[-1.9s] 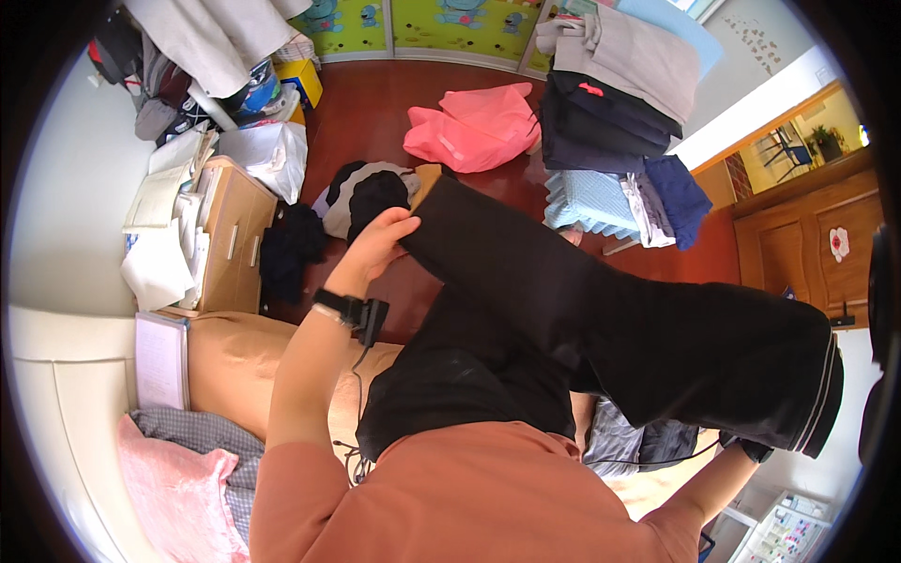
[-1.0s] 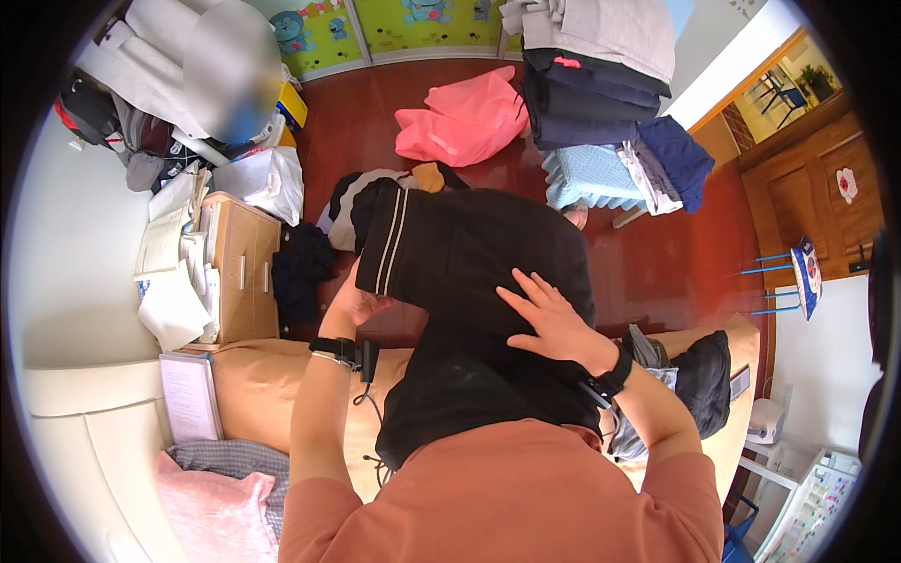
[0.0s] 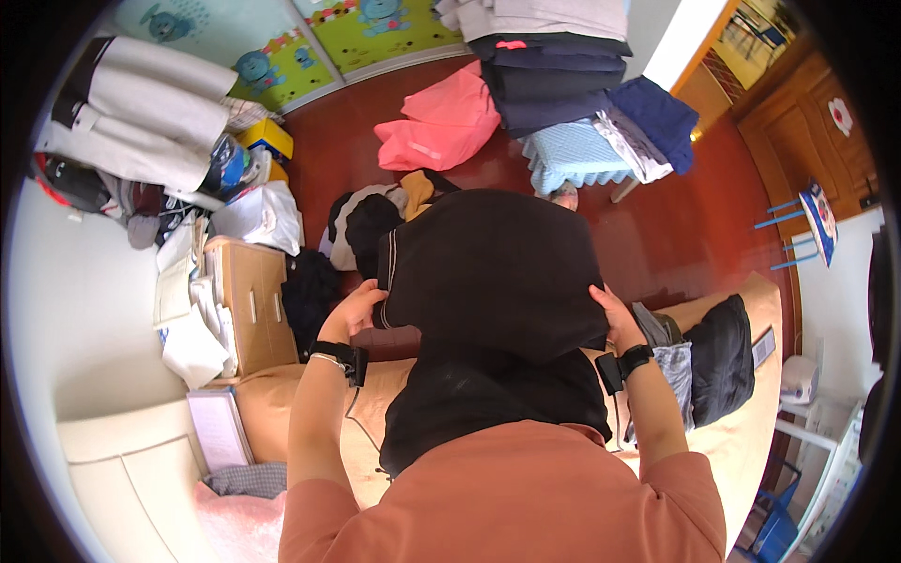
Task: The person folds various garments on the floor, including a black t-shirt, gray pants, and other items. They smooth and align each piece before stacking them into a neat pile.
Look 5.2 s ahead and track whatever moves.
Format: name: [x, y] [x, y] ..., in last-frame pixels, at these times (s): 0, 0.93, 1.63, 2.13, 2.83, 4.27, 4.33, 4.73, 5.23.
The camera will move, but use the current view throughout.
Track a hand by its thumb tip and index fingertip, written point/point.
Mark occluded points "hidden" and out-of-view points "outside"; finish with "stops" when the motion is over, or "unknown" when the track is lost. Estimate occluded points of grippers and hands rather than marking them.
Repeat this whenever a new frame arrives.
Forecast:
black pants with striped waistband: [490, 270] [487, 277] [447, 268] [468, 285] [772, 277] [729, 354] [731, 353] [729, 351] [739, 365]
left hand: [381, 284]/[390, 282] [385, 280]/[397, 256] [409, 269]/[425, 264] [402, 253]/[426, 261] [333, 251]/[360, 247] [358, 253]/[379, 249] [358, 254]/[380, 251] [340, 260]/[358, 255] [344, 261]/[359, 257]
right hand: [593, 285]/[584, 275] [674, 272]/[651, 238] [441, 316]/[432, 264] [531, 290]/[512, 277] [782, 309]/[786, 296] [734, 366]/[740, 381] [737, 366]/[741, 377] [741, 365]/[743, 394] [756, 385]/[755, 401]

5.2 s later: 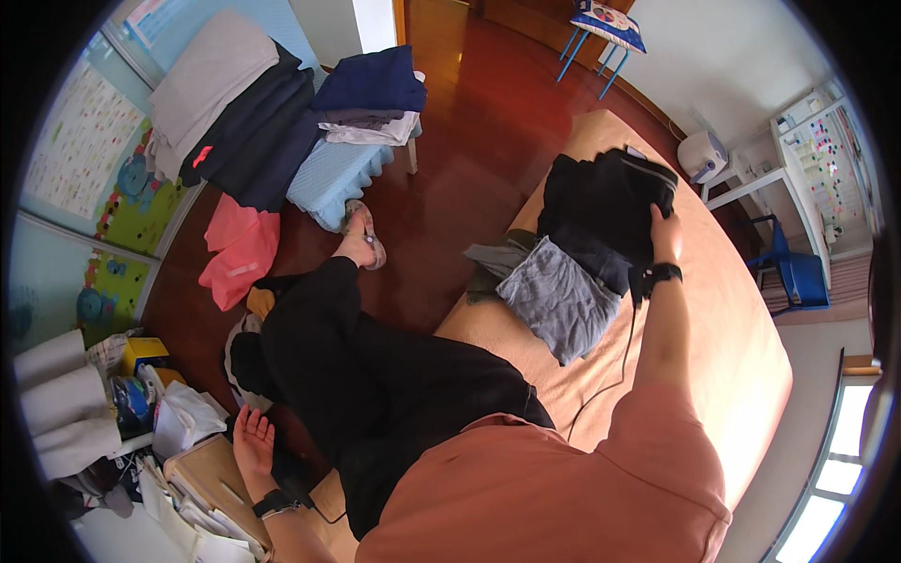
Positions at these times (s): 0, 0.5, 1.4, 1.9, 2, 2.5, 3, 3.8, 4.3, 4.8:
black pants with striped waistband: [622, 204] [621, 204] [604, 201] hidden hidden hidden hidden [551, 316] stops
black long-sleeved shirt: [249, 362] [249, 362] [249, 362] [249, 362] [249, 362] [262, 358] [242, 371] [187, 439] [159, 424] [194, 446]
left hand: [235, 419]/[244, 405] [242, 424]/[249, 412] [274, 445]/[278, 436] [233, 409]/[238, 409] [227, 394]/[231, 394] [267, 369]/[266, 365] [237, 384]/[248, 384] [143, 498]/[147, 482] [126, 488]/[122, 472] [146, 441]/[147, 423]
right hand: [653, 205]/[667, 216] [658, 209]/[668, 211] [581, 196]/[592, 176] [341, 249]/[329, 240] [302, 292]/[295, 281] [284, 329]/[276, 326] [278, 326]/[271, 329] [171, 368]/[166, 365] [118, 301]/[120, 293] [138, 406]/[141, 412]

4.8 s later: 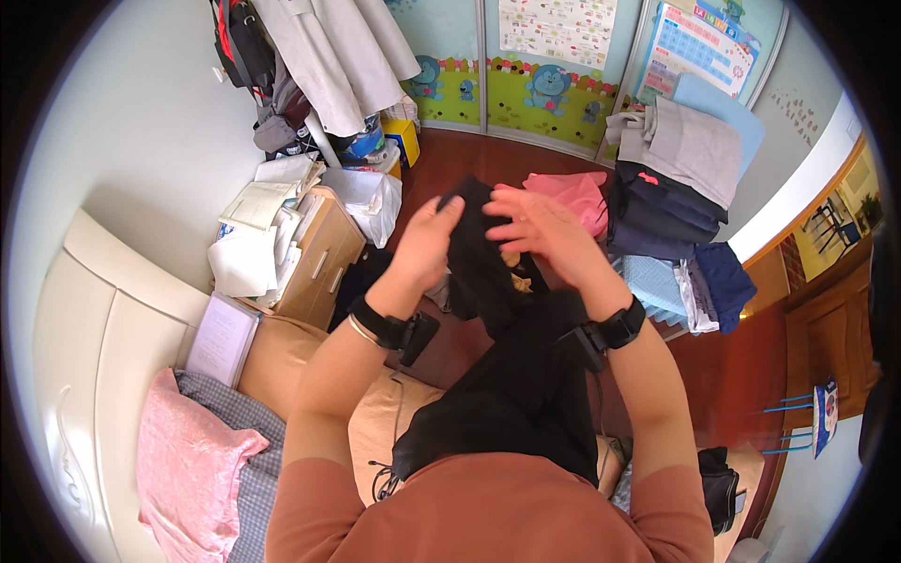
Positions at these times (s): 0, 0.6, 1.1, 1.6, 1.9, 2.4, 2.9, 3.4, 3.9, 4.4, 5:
black long-sleeved shirt: [480, 260] [443, 230] [456, 232] [451, 249] [449, 248] [452, 231] [452, 194] [437, 209] [414, 230] [467, 210] [508, 181]
left hand: [458, 198]/[474, 198] [366, 156]/[379, 155] [360, 180]/[371, 170] [368, 180]/[381, 177] [350, 176]/[363, 173] [381, 197]/[378, 184] [328, 118]/[339, 114] [356, 124]/[370, 128] [411, 129]/[423, 122] [428, 261]/[429, 221] [483, 291]/[473, 270]
right hand: [527, 202]/[499, 197] [521, 200]/[516, 191] [536, 187]/[529, 181] [545, 182]/[535, 177] [540, 177]/[532, 172] [535, 128]/[531, 122] [520, 55]/[531, 63] [465, 104]/[455, 116] [434, 124]/[442, 93] [453, 99]/[453, 86] [538, 78]/[513, 56]

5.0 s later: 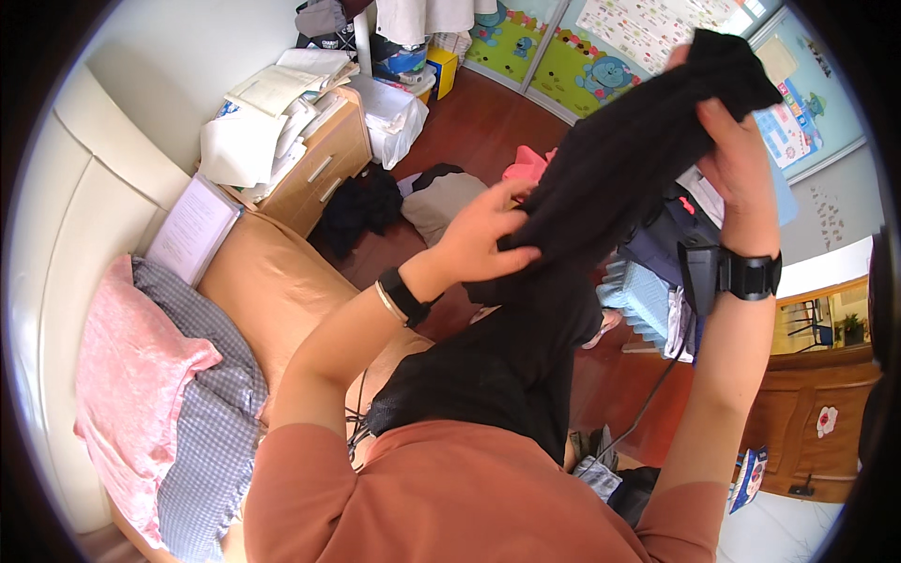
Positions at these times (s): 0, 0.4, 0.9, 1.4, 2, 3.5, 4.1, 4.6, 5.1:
black long-sleeved shirt: [619, 162] [609, 174] [652, 168] [544, 375] [597, 392] [692, 311] [687, 472] [569, 491] [578, 504]
left hand: [532, 255]/[528, 229] [506, 292]/[502, 274] [395, 182]/[395, 184] [398, 349]/[386, 340] [553, 355]/[574, 321] [488, 140]/[499, 152] [455, 178]/[466, 193] [475, 184]/[484, 199] [438, 202]/[445, 214]
right hand: [710, 97]/[680, 57] [735, 82]/[713, 57] [756, 106]/[746, 88] [706, 443]/[668, 441] [667, 504]/[664, 493] [693, 299]/[671, 288] [712, 488]/[708, 475] [551, 530]/[542, 523] [588, 546]/[581, 544]

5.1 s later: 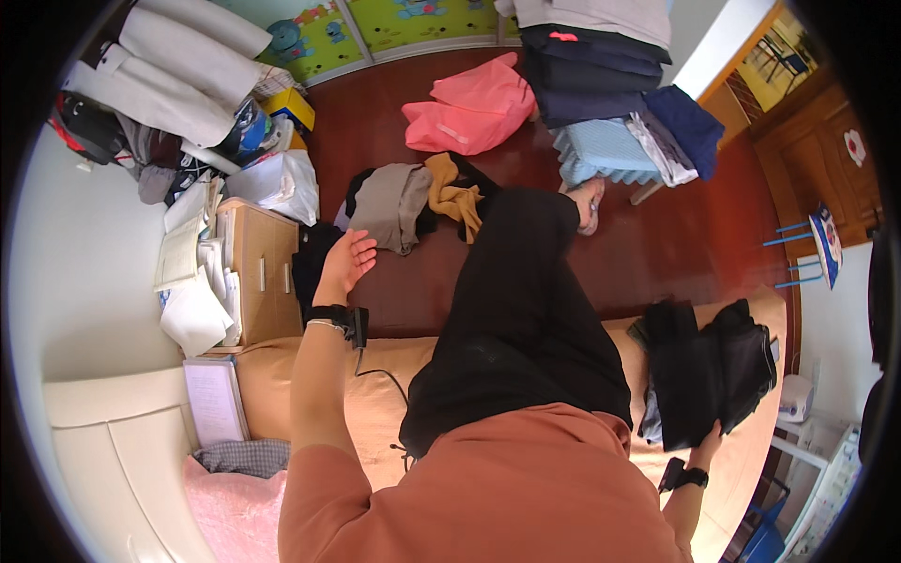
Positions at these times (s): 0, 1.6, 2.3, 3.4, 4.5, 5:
gray pants: [390, 204] [387, 207] [390, 207] [313, 183] [407, 193] [345, 177]
left hand: [350, 231]/[366, 233] [420, 223]/[419, 224] [417, 212]/[410, 209] [255, 197]/[268, 180] [379, 210]/[348, 162] [175, 185]/[182, 168]
right hand: [717, 418]/[710, 417] [494, 214]/[484, 205] [498, 215]/[484, 206] [475, 202]/[464, 180] [377, 156]/[387, 136] [457, 32]/[442, 34]

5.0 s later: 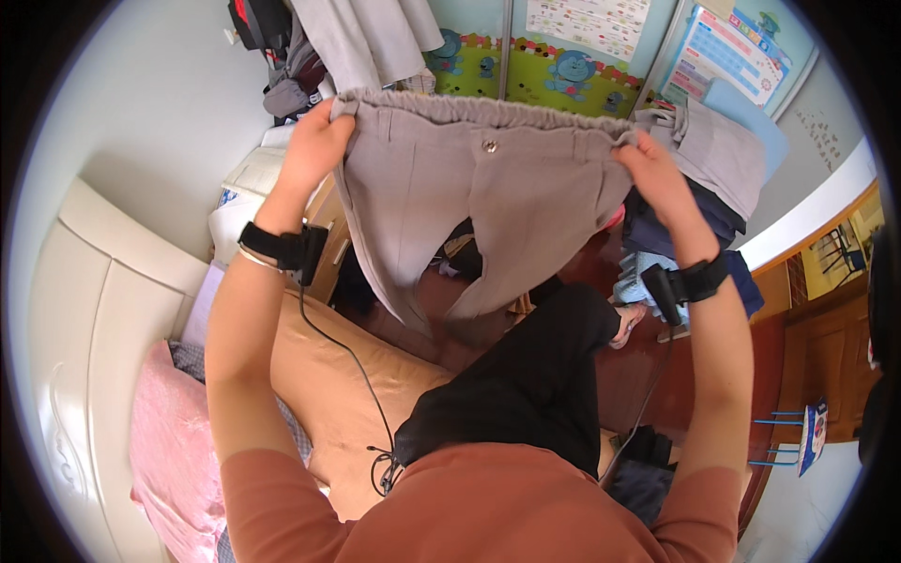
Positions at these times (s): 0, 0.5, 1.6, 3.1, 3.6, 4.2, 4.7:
gray pants: [472, 204] [481, 173] [458, 172] [687, 431] [584, 276] [546, 261] [573, 251]
left hand: [345, 118]/[355, 109] [316, 78]/[324, 83] [387, 74]/[403, 76] [574, 424]/[610, 387] [559, 457]/[594, 428] [533, 253]/[547, 230] [420, 199]/[402, 183]
right hand: [616, 150]/[604, 144] [637, 75]/[633, 85] [515, 40]/[505, 53] [748, 439]/[748, 436] [655, 191]/[663, 151] [575, 286]/[580, 256] [720, 248]/[704, 235]

